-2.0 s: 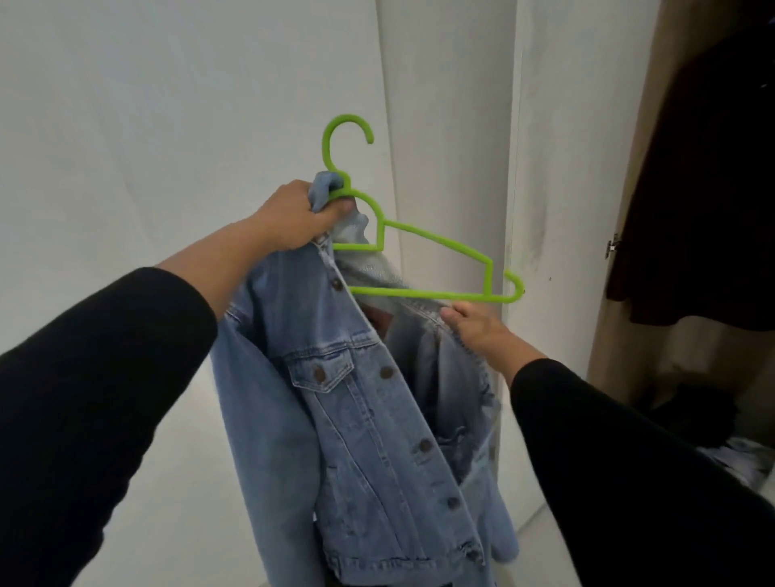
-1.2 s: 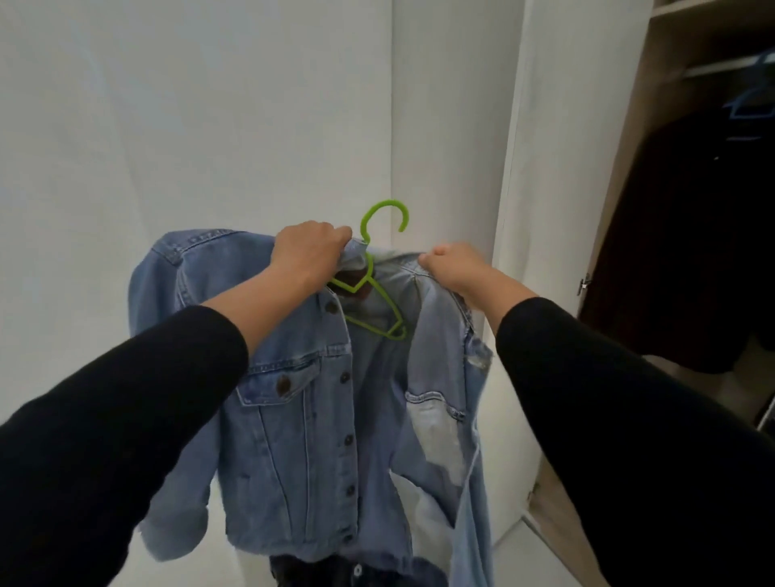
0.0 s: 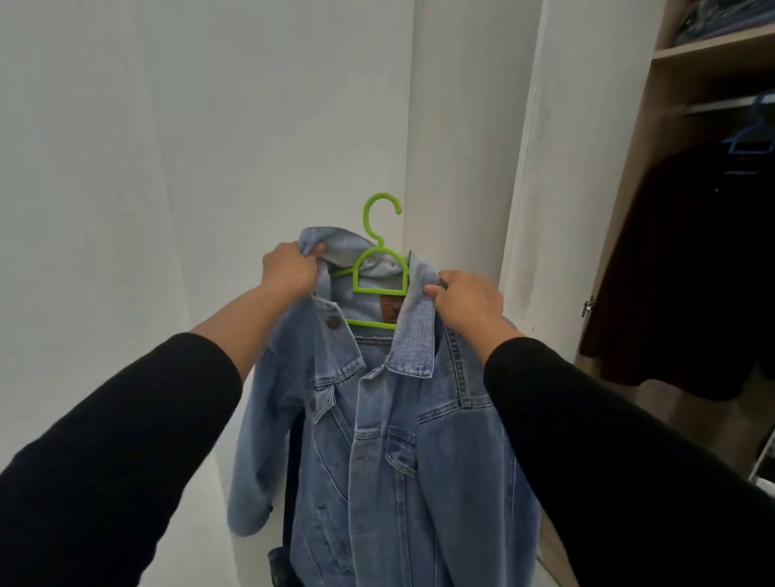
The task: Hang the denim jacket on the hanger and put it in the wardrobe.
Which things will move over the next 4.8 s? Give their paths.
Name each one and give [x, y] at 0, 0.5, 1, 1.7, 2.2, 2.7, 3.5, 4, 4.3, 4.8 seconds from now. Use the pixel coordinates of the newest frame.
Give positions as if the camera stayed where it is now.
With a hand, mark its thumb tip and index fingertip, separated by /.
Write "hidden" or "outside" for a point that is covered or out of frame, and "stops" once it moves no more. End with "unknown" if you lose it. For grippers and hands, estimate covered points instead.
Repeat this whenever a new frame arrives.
blue denim jacket: [387, 430] [394, 425] [412, 435] [418, 430] [411, 416] [481, 407] [668, 387] [634, 321] [622, 291] [654, 270]
green plastic hanger: [380, 269] [404, 253] [408, 270] [419, 261] [435, 235] [562, 212] [757, 195] [731, 175] [725, 152] [741, 127]
left hand: [319, 244]/[306, 262] [357, 264]/[347, 290] [355, 233]/[348, 241] [363, 255]/[360, 257] [366, 250]/[337, 275] [477, 229]/[443, 251] [662, 233]/[626, 253] [653, 218]/[631, 219] [647, 186]/[632, 192] [670, 161]/[661, 163]
right hand: [430, 280]/[441, 296] [454, 268]/[466, 285] [459, 285]/[479, 304] [461, 276]/[479, 297] [485, 250]/[498, 243] [566, 230]/[588, 194] [697, 193]/[675, 213] [687, 184]/[678, 193] [702, 153]/[694, 165] [719, 129]/[740, 135]

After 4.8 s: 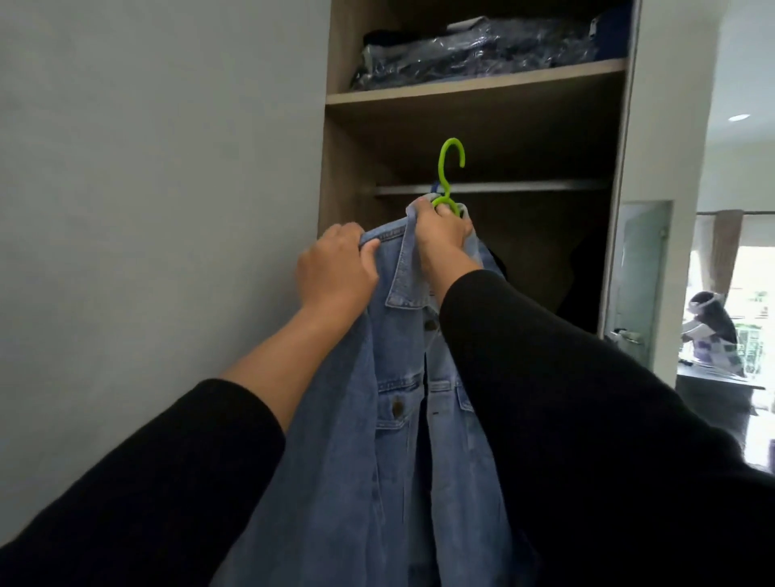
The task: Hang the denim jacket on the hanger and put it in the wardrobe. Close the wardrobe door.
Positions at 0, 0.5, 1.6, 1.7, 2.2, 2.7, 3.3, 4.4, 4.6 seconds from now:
blue denim jacket: [381, 424] [441, 347] [433, 397] [432, 401] [477, 402] [477, 402] [477, 402] hidden hidden
green plastic hanger: [446, 196] [486, 189] [486, 212] [488, 214] [508, 200] [508, 200] [508, 200] hidden hidden
white wardrobe door: [170, 266] [170, 266] [170, 266] [170, 266] [170, 266] [170, 266] [143, 429] [460, 471] [451, 417]
left hand: [369, 236]/[359, 239] [440, 216]/[433, 222] [425, 272]/[409, 238] [411, 282]/[394, 245] [293, 268]/[270, 197] outside outside [564, 363]/[593, 299] [543, 349]/[589, 299]
right hand: [419, 200]/[439, 213] [463, 191]/[466, 204] [455, 237]/[475, 225] [446, 247]/[468, 234] [338, 311]/[365, 279] [23, 577]/[33, 430] outside [586, 507]/[573, 419] [574, 476]/[573, 402]

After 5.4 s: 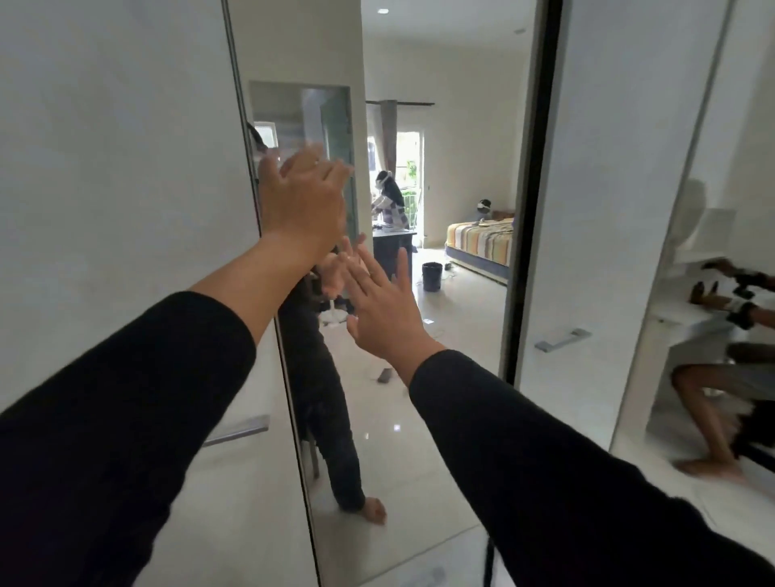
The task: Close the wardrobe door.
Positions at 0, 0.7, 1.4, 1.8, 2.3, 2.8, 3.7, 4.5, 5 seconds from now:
white wardrobe door: [612, 230] [612, 230] [579, 232] [592, 275] [674, 292] outside outside outside outside
left hand: [336, 191]/[340, 171] [526, 221]/[550, 182] [538, 218]/[561, 178] [598, 224]/[624, 181] [772, 221]/outside outside outside outside [738, 238]/[716, 206]
right hand: [346, 311]/[341, 255] [521, 285]/[521, 247] [528, 283]/[530, 251] [587, 311]/[596, 287] [732, 316]/outside outside outside outside [736, 310]/[749, 269]

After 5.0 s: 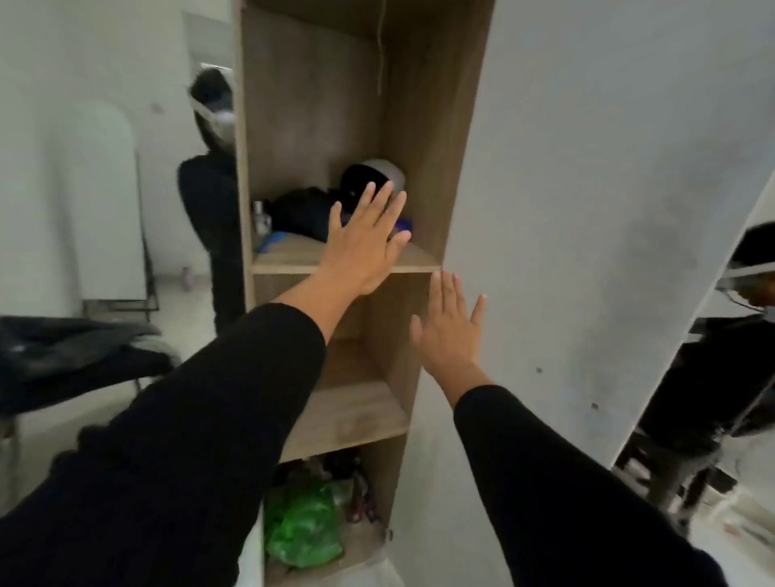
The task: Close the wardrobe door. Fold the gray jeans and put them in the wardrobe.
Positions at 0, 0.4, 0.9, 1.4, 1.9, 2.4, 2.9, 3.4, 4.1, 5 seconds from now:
left hand: [404, 229]/[399, 191] outside unknown
right hand: [414, 309]/[439, 268] [2, 410]/[45, 325] unknown

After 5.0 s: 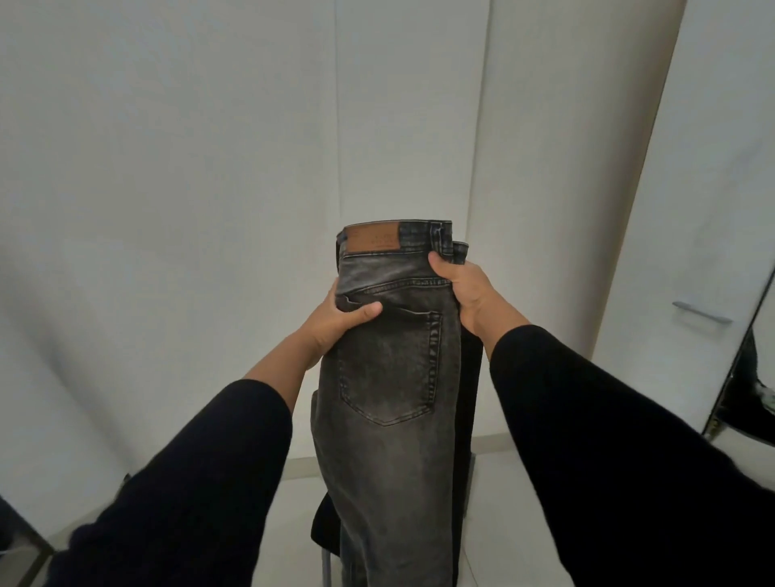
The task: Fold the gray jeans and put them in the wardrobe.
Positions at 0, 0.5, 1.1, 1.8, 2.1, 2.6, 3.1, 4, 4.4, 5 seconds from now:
gray jeans: [390, 405] [349, 406] [342, 323] [362, 424] [341, 431] [364, 432] [348, 432] [328, 425] [338, 444] [348, 436]
left hand: [387, 305]/[373, 281] [381, 304]/[377, 299] [364, 167]/[353, 175] [338, 318]/[319, 382] [329, 315]/[337, 374] [344, 317]/[333, 319] [319, 296]/[314, 296] [346, 303]/[337, 279] [339, 293]/[327, 282] [338, 300]/[343, 311]
right hand: [425, 257]/[418, 262] [423, 255]/[416, 262] [392, 348]/[402, 343] [397, 291]/[392, 308] [398, 291]/[397, 307] [402, 297]/[417, 323] [408, 316]/[425, 329] [405, 348]/[415, 360] [383, 306]/[384, 312] [401, 295]/[400, 313]

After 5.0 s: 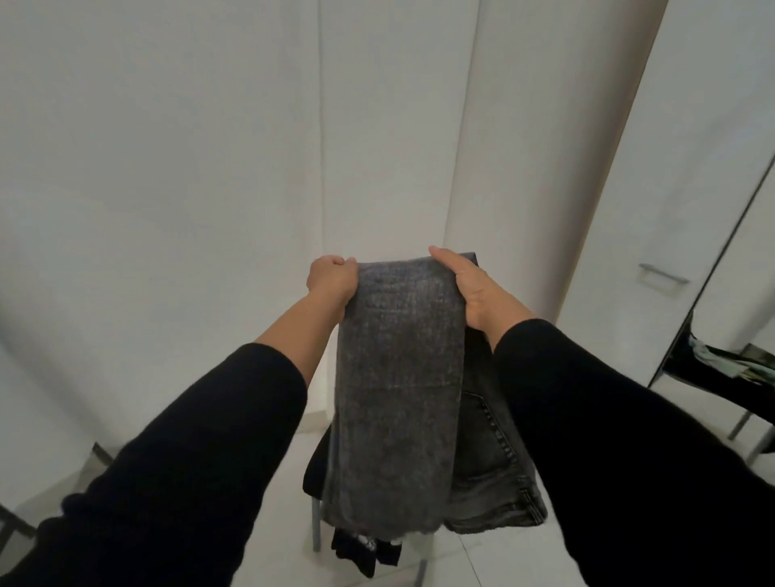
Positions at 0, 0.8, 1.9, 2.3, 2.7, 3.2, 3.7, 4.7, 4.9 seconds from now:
gray jeans: [406, 393] [390, 353] [399, 360] [395, 349] [386, 356] [378, 356] [367, 345] [361, 333] [370, 350]
left hand: [350, 258]/[354, 270] [348, 247]/[336, 227] [357, 299]/[348, 299] [345, 299]/[336, 305] [350, 294]/[341, 308] [335, 292]/[334, 293] [337, 251]/[336, 253] [344, 243]/[338, 233] [356, 253]/[348, 243]
right hand: [422, 253]/[417, 272] [428, 248]/[435, 243] [410, 292]/[422, 302] [407, 296]/[397, 293] [407, 301]/[406, 304] [410, 288]/[405, 289] [423, 246]/[415, 264] [414, 261]/[416, 262] [419, 266]/[422, 267]

